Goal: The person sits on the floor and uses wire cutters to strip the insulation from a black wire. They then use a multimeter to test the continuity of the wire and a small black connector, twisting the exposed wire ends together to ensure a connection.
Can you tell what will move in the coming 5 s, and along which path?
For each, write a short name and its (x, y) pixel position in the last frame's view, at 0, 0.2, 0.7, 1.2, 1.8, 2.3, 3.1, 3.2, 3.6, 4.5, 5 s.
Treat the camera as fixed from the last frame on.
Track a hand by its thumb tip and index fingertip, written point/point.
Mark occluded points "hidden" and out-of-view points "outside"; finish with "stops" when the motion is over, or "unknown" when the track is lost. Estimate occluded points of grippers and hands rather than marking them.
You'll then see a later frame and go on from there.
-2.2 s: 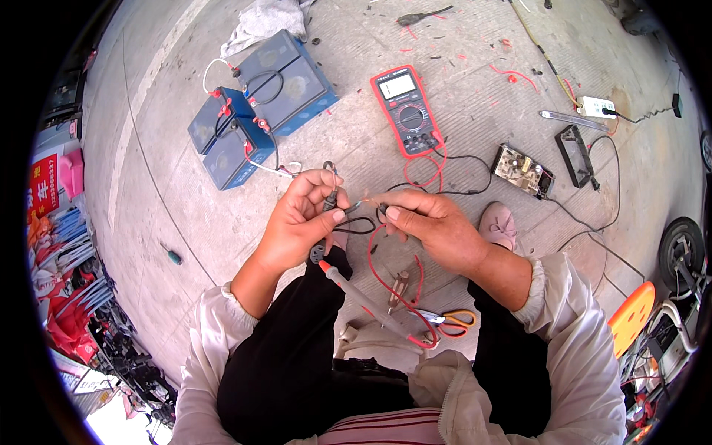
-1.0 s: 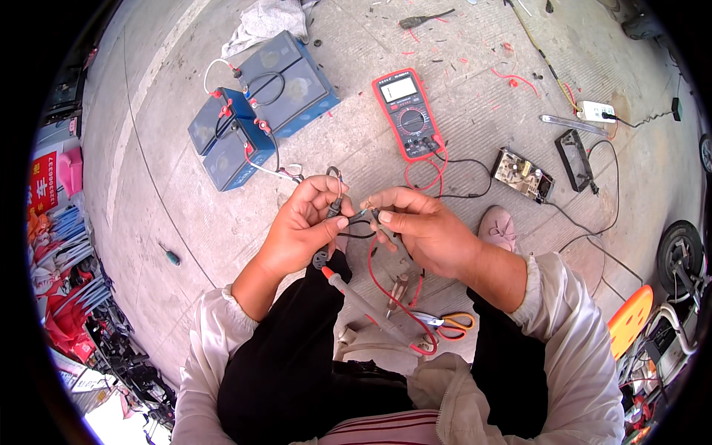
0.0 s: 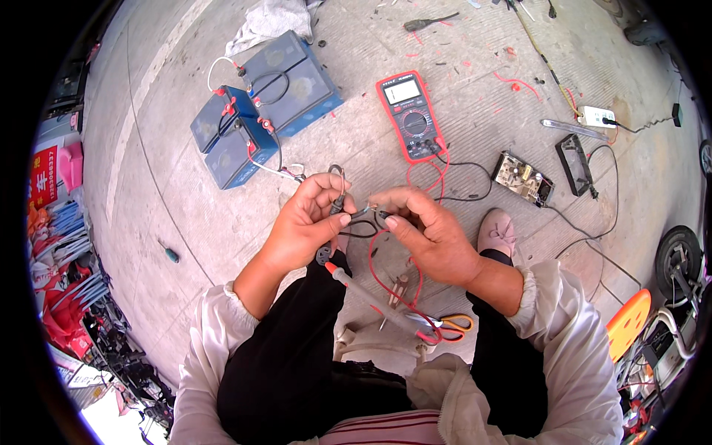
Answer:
black multimeter probe: (392, 222) (393, 221) (393, 219) (395, 219) (396, 219) (396, 219) (395, 219) (400, 218) hidden hidden (414, 220)
right hand: (391, 227)/(378, 203) (392, 223)/(377, 206) (393, 222)/(378, 210) (393, 223)/(379, 209) (394, 223)/(379, 211) (395, 223)/(380, 212) (394, 224)/(379, 209) (394, 225)/(382, 205) (373, 301)/(350, 274) (365, 293)/(343, 276) (399, 232)/(398, 220)

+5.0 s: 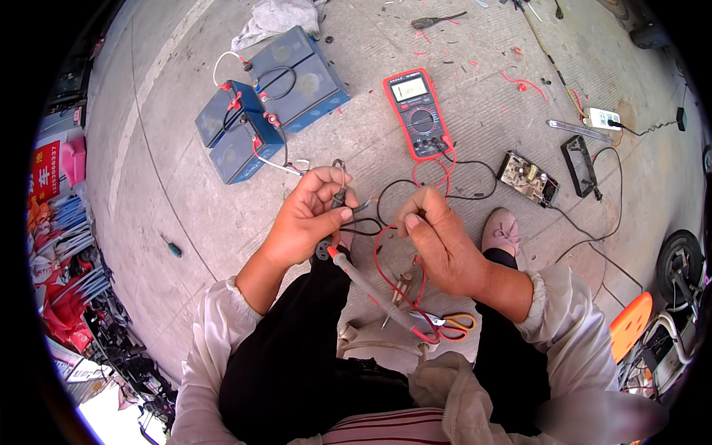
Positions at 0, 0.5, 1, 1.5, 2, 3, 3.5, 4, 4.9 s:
black cable with connector: (338, 201) (344, 211) (346, 212) (349, 214) (348, 214) (348, 213) (348, 213) (349, 213) (343, 206)
red multimeter probe: (363, 283) (364, 297) (364, 298) (365, 298) (364, 298) (364, 298) (364, 298) (364, 297) (372, 286)
black multimeter probe: (421, 217) (411, 241) (414, 242) (414, 242) (413, 242) (413, 242) (413, 243) (412, 241) hidden
right hand: (406, 229)/(405, 217) (392, 215)/(378, 212) (391, 214)/(382, 215) (391, 214)/(383, 216) (391, 214)/(383, 215) (392, 216)/(384, 216) (391, 217)/(379, 215) (392, 216)/(382, 216) (387, 314)/(376, 296)

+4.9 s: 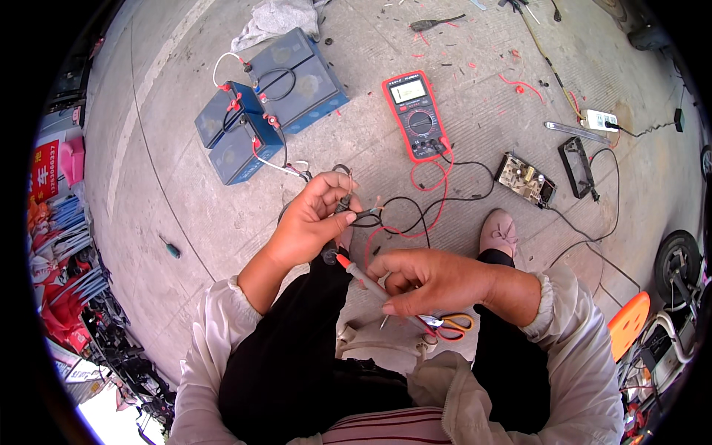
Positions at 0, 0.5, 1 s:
black cable with connector: (343, 207) (322, 203) (325, 202)
red multimeter probe: (372, 286) (426, 270) (423, 265)
left hand: (351, 219)/(354, 187) (337, 203)/(333, 172) (340, 203)/(338, 173)
right hand: (387, 314)/(376, 296) (442, 282)/(439, 273) (420, 260)/(423, 242)

